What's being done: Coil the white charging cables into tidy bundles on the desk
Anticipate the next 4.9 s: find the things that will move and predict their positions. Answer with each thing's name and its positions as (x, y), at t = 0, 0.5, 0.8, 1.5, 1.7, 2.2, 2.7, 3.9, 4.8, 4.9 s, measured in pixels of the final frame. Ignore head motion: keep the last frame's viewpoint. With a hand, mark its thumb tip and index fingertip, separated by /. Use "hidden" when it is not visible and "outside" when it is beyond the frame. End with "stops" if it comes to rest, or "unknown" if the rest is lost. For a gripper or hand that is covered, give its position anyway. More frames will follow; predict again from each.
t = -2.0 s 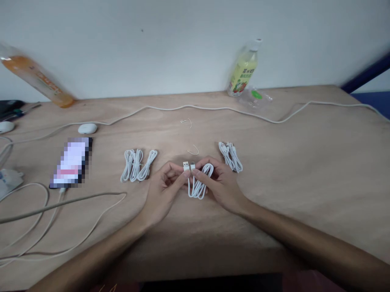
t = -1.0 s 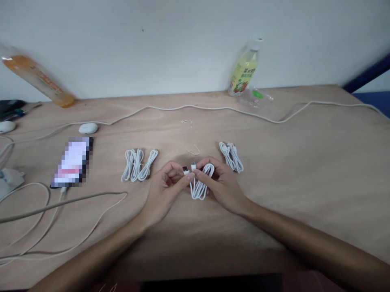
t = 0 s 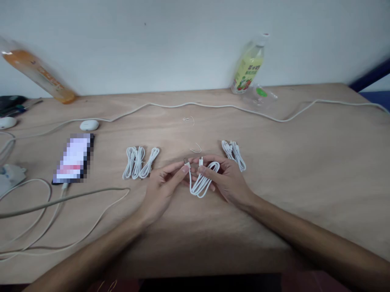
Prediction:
left hand: (192, 166)/(199, 160) (194, 167)/(197, 166) stops
right hand: (196, 167)/(195, 167) (193, 175)/(203, 174) (191, 174)/(198, 175) (194, 170)/(197, 172) stops

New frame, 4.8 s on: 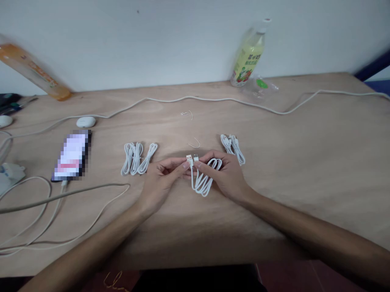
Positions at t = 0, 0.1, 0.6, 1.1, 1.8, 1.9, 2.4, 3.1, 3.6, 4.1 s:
white charging cable: (205, 176) (205, 176) (204, 176) (203, 176) (199, 174) (196, 170) (193, 177) (192, 186) (198, 179) (197, 176)
left hand: (194, 162)/(195, 161) (194, 162)/(196, 161) (194, 163)/(196, 161) (194, 164)/(193, 161) (197, 171)/(191, 163) (196, 172)/(194, 161) (193, 169)/(188, 182) (194, 173)/(188, 198) (194, 178)/(193, 191) (195, 180)/(197, 183)
right hand: (191, 164)/(197, 167) (191, 164)/(197, 167) (191, 164)/(197, 167) (191, 164)/(195, 166) (193, 165)/(193, 166) (195, 162)/(196, 164) (190, 175)/(195, 180) (191, 180)/(199, 190) (198, 169)/(200, 184) (198, 165)/(198, 179)

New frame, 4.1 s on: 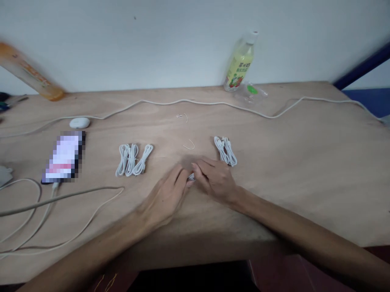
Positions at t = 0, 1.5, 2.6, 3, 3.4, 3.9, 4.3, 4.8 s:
white charging cable: (191, 176) (192, 176) (191, 175) (182, 154) (172, 149) (172, 151) (181, 155) (185, 157)
thin white twist tie: (190, 147) (190, 147) (190, 147) (187, 149) (184, 153) (179, 157) (177, 158) (179, 166)
left hand: (189, 180)/(191, 184) (186, 177)/(189, 174) (189, 177)/(187, 181) (175, 164)/(177, 175) (168, 158)/(169, 170) (171, 158)/(173, 171) (180, 163)/(181, 176) (183, 162)/(182, 178)
right hand: (192, 165)/(192, 179) (190, 164)/(194, 176) (186, 166)/(187, 174) (197, 149)/(190, 149) (197, 148)/(191, 151) (184, 158)/(184, 164) (183, 159)/(183, 161) (183, 160)/(191, 144)

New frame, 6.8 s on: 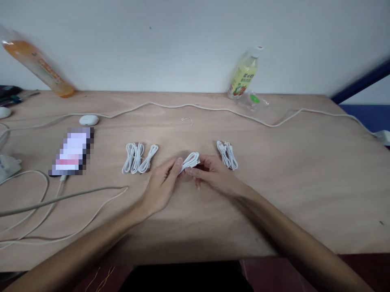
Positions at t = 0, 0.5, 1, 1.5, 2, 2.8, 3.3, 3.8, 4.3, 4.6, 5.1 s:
white charging cable: (189, 162) (188, 164) (184, 164) (184, 169) (191, 168) (186, 168) (190, 167) (187, 165) (187, 170) (190, 167) (188, 166)
left hand: (184, 159)/(182, 177) (190, 168)/(192, 158) (186, 163)/(177, 156) (185, 161)/(183, 148) (182, 167)/(191, 158) (187, 161)/(184, 144) (185, 172)/(194, 163) (190, 168)/(187, 177) (190, 160)/(185, 177) (182, 162)/(179, 160) (189, 169)/(191, 170)
right hand: (182, 171)/(184, 174) (185, 172)/(186, 169) (182, 161)/(188, 169) (187, 163)/(189, 170) (189, 159)/(193, 168) (189, 162)/(191, 171) (188, 156)/(196, 167) (189, 159)/(195, 168) stops

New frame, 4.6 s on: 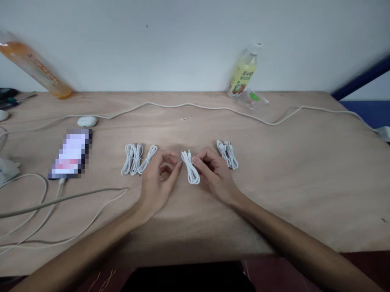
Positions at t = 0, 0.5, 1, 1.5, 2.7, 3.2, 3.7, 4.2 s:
white charging cable: (190, 167) (188, 167) (185, 161) (186, 162) (182, 159) (185, 161) (192, 160) (226, 146)
left hand: (182, 162)/(179, 161) (189, 169)/(190, 170) (188, 166)/(188, 166) (188, 167)/(191, 161) (188, 161)/(185, 161) (186, 161)/(180, 150) (193, 165)/(189, 166) (195, 170)/(196, 168)
right hand: (191, 158)/(197, 168) (190, 160)/(195, 169) (193, 155)/(194, 166) (189, 158)/(194, 165) (187, 166)/(186, 160) (190, 165)/(186, 161) (190, 158)/(191, 149) (216, 145)/(216, 150)

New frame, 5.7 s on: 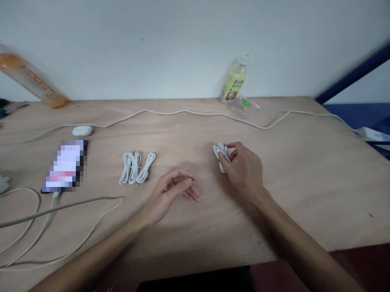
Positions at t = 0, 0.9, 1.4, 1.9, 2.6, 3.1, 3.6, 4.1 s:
white charging cable: (146, 168) (162, 169) (170, 170) (176, 157) (184, 155) (179, 155) (179, 157) (179, 159)
left hand: (195, 180)/(195, 181) (156, 162)/(153, 161) (165, 175)/(173, 168) (181, 149)/(178, 150) (183, 147)/(182, 152) (188, 150)/(181, 155) stops
right hand: (219, 152)/(224, 149) (204, 175)/(199, 177) (191, 179)/(182, 176) (182, 162)/(176, 149) (183, 162)/(183, 156) (184, 161)/(185, 164) (184, 162)/(180, 167) (185, 163)/(182, 169)

